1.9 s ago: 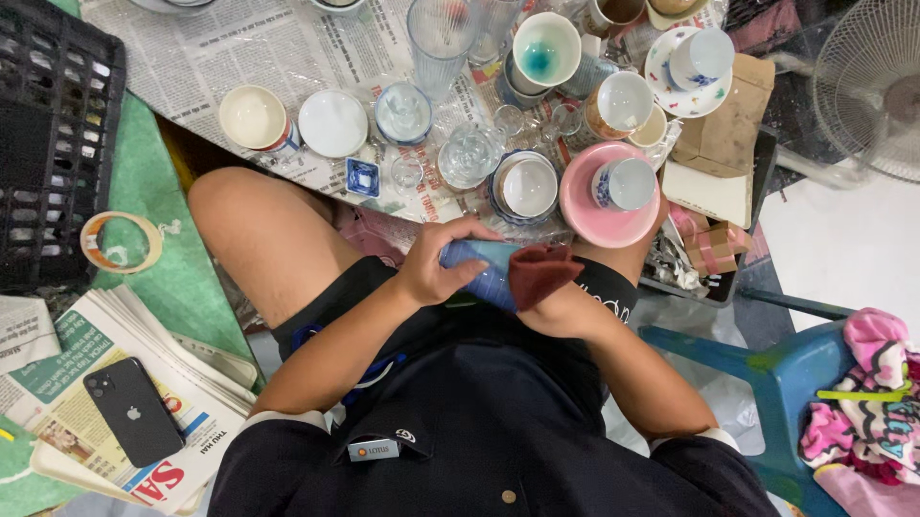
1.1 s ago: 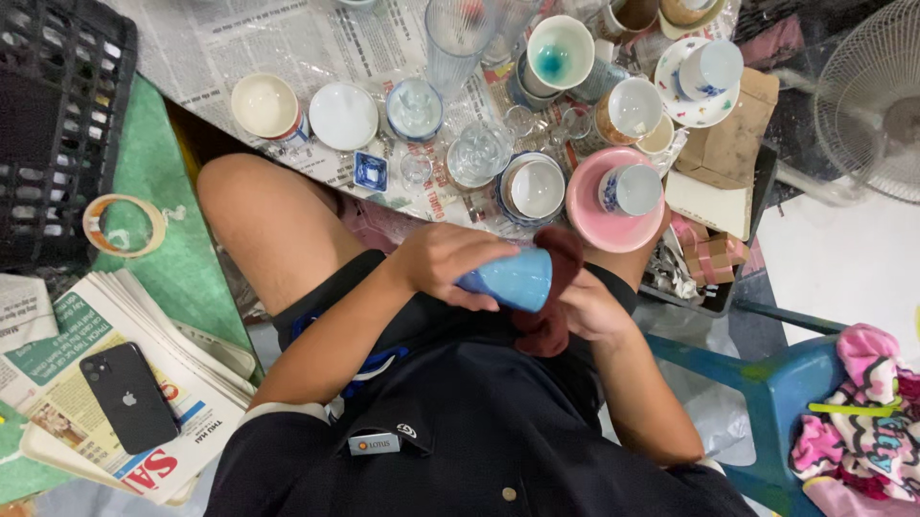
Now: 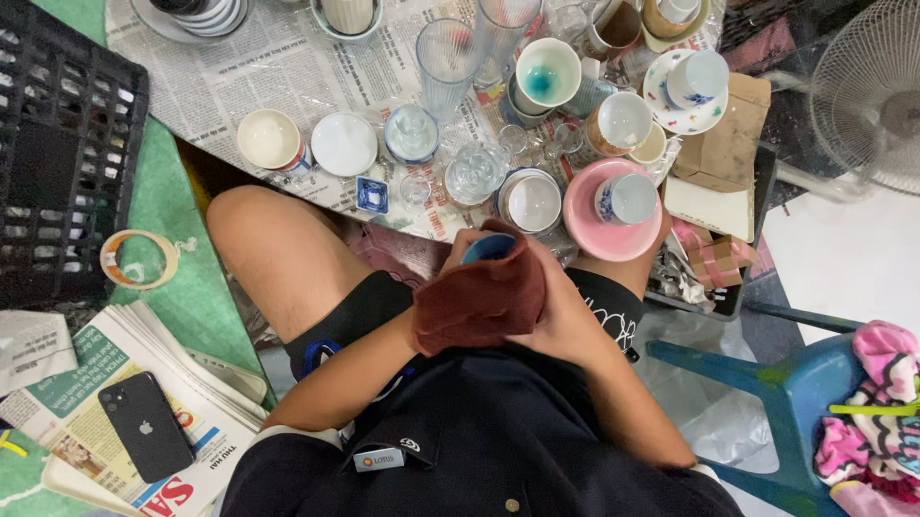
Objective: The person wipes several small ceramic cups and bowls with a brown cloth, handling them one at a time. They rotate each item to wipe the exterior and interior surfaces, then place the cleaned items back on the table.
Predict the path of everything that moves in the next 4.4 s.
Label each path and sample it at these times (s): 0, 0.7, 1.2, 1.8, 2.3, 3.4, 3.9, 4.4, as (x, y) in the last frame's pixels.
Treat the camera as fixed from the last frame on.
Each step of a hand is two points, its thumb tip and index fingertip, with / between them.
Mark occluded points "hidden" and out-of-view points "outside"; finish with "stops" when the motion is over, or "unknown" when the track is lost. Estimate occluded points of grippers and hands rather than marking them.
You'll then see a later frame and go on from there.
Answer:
blue ribbed ceramic cup: (489, 253) hidden hidden (462, 243) (487, 310) (443, 224) (464, 237) (461, 247)
brown cloth: (480, 299) (474, 280) (459, 281) (475, 284) (524, 312) (470, 261) (466, 269) (470, 285)
left hand: (514, 285)/(512, 241) (495, 277)/(501, 229) (486, 283)/(493, 234) (490, 259)/(469, 227) (495, 314)/(505, 272) (453, 230)/(477, 217) (461, 228)/(505, 242) (460, 239)/(500, 243)
right hand: (492, 335)/(515, 237) (494, 294)/(498, 230) (482, 249)/(477, 220) (520, 236)/(507, 240) (531, 248)/(507, 256) (510, 252)/(506, 224) (497, 264)/(495, 212) (473, 265)/(479, 230)

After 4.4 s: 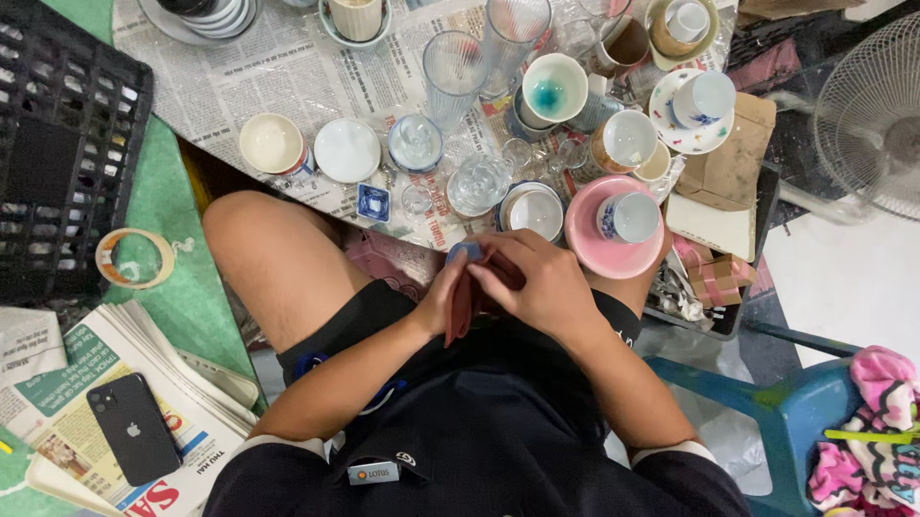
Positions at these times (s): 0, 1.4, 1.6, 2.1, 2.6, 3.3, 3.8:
blue ribbed ceramic cup: (464, 256) (471, 282) (476, 284) (505, 307) hidden hidden (490, 284)
brown cloth: (471, 293) (544, 305) (577, 244) (562, 283) (466, 307) (469, 278) (499, 313)
left hand: (463, 248)/(502, 253) (452, 308)/(472, 247) (457, 305)/(476, 246) (491, 325)/(505, 269) (494, 319)/(500, 255) (506, 259)/(501, 221) (514, 330)/(511, 273)
right hand: (475, 273)/(481, 239) (577, 255)/(573, 245) (613, 265)/(626, 256) (552, 237)/(583, 229) (488, 354)/(498, 286) (554, 394)/(553, 347) (497, 332)/(512, 270)

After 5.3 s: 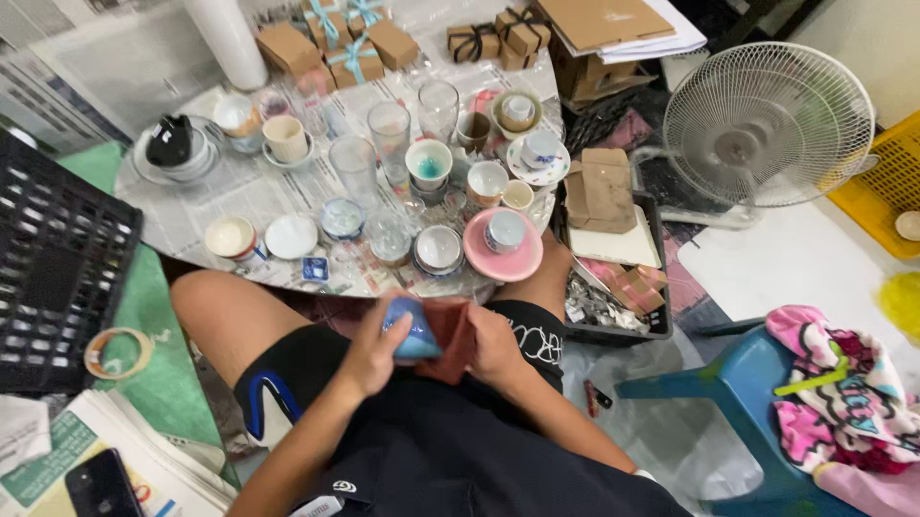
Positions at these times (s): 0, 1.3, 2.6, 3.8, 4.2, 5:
blue ribbed ceramic cup: (413, 330) (417, 376) hidden (389, 346) (385, 352) (382, 367)
brown cloth: (448, 337) (461, 342) (349, 381) (438, 352) (418, 348) (406, 342)
left hand: (410, 319)/(418, 305) (436, 391)/(415, 337) (385, 365)/(397, 336) (388, 377)/(381, 331) (350, 345)/(386, 339) (341, 351)/(395, 354)
right hand: (427, 352)/(438, 294) (455, 313)/(437, 311) (410, 361)/(394, 367) (426, 361)/(412, 375) (414, 384)/(404, 356) (397, 391)/(391, 369)

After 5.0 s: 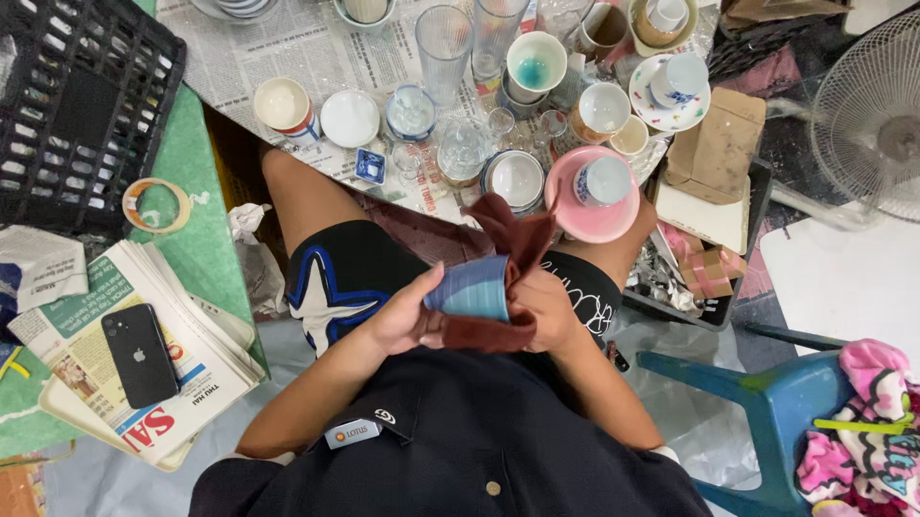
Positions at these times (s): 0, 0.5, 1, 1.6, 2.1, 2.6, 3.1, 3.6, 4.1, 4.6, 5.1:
blue ribbed ceramic cup: (471, 289) (480, 276) (478, 235) (460, 306) (418, 267) (440, 279) (480, 252) (491, 275) (470, 260) (450, 245) (481, 262)
brown cloth: (510, 273) (516, 267) (463, 223) (480, 285) (449, 251) (477, 262) (493, 248) (511, 265) (472, 247) (484, 254) (503, 283)
left hand: (435, 260)/(485, 278) (473, 320)/(473, 256) (460, 306)/(455, 251) (472, 319)/(460, 303) (407, 240)/(423, 249) (438, 244)/(467, 242) (487, 280)/(490, 258) (506, 312)/(489, 298) (437, 234)/(462, 234) (455, 247)/(466, 243) (498, 301)/(478, 281)
right hand: (488, 321)/(486, 296) (505, 306)/(485, 280) (478, 295)/(502, 212) (474, 329)/(461, 235) (463, 304)/(451, 254) (479, 312)/(475, 282) (526, 241)/(511, 222) (516, 252)/(493, 233) (481, 305)/(467, 283) (489, 284)/(497, 235) (517, 251)/(485, 228)

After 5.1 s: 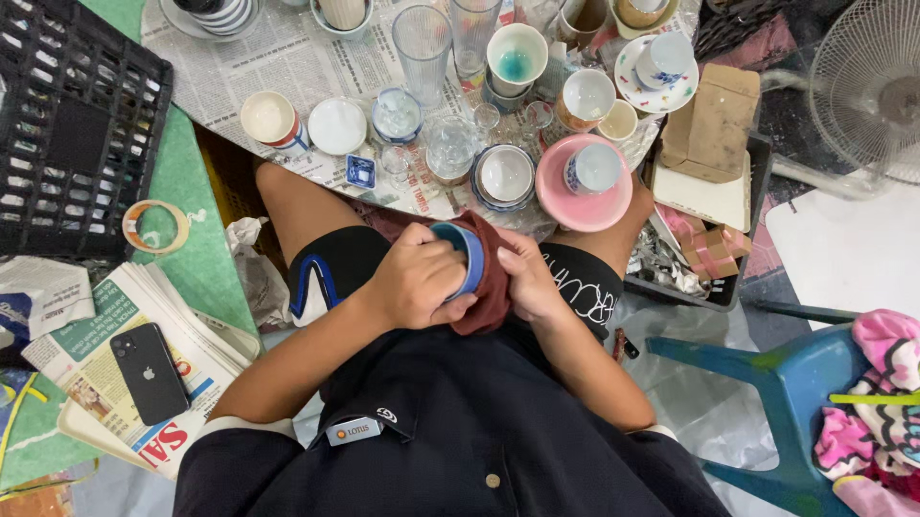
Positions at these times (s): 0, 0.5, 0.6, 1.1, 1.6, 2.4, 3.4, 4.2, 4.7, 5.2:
blue ribbed ceramic cup: (459, 260) (459, 256) (451, 248) (447, 250) (444, 252) (363, 123) (292, 8) outside stops
brown cloth: (487, 279) (491, 288) (471, 250) (450, 251) (483, 255) (451, 279) (433, 275) (425, 261) (445, 255) (556, 181)
small red bowl with cream interior: (267, 116) (267, 116) (267, 116) (267, 116) (267, 116) (267, 116) (267, 116) (267, 116) (257, 107) (455, 213)
left hand: (478, 298)/(457, 279) (472, 296)/(456, 284) (465, 282)/(451, 277) (416, 233)/(440, 233) (468, 284)/(442, 283) (388, 171)/(364, 167) (311, 39)/(296, 43) (303, 128)/(253, 58) (299, 126)/(227, 84) (419, 193)/(464, 190)
right hand: (497, 246)/(467, 225) (488, 297)/(478, 224) (462, 311)/(483, 221) (440, 295)/(445, 265) (497, 240)/(472, 219) (457, 254)/(424, 253) (454, 261)/(432, 258) (447, 244)/(426, 244) (470, 236)/(445, 233) (595, 175)/(565, 147)

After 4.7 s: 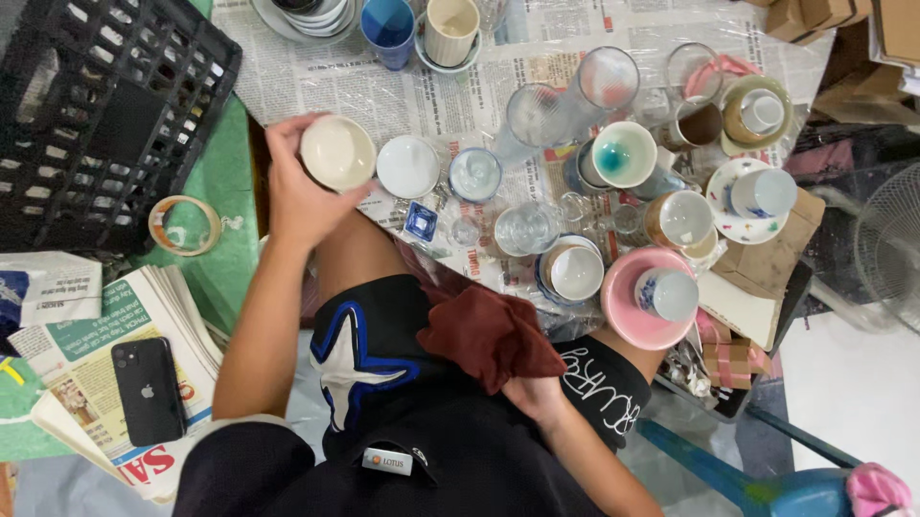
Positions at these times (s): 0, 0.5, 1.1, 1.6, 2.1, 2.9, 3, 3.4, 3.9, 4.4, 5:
brown cloth: (489, 336) (647, 327) (536, 384) (557, 412) (589, 469) (559, 429) (553, 423) (560, 448) (538, 424) (660, 446) (548, 459)
small red bowl with cream interior: (338, 152) (512, 299) hidden hidden outside (481, 388) (493, 397) (544, 414) (562, 426) (543, 381) (556, 409)
left hand: (378, 182)/(312, 122) (482, 273)/(527, 276) (510, 370)/(534, 338) (577, 418)/(599, 396) outside/(689, 514) (504, 352)/(529, 369) (510, 368)/(540, 360) (563, 456)/(560, 386) (566, 484)/(586, 388) (551, 435)/(530, 335) (560, 436)/(568, 372)
right hand: (520, 325)/(492, 310) (692, 335)/(668, 296) (548, 415)/(554, 401) (558, 450)/(560, 445) (589, 460)/(584, 433) (545, 455)/(554, 443) (537, 453)/(546, 439) (552, 460)/(557, 444) (543, 381)/(526, 368) (684, 431)/(674, 371) (547, 454)/(577, 430)

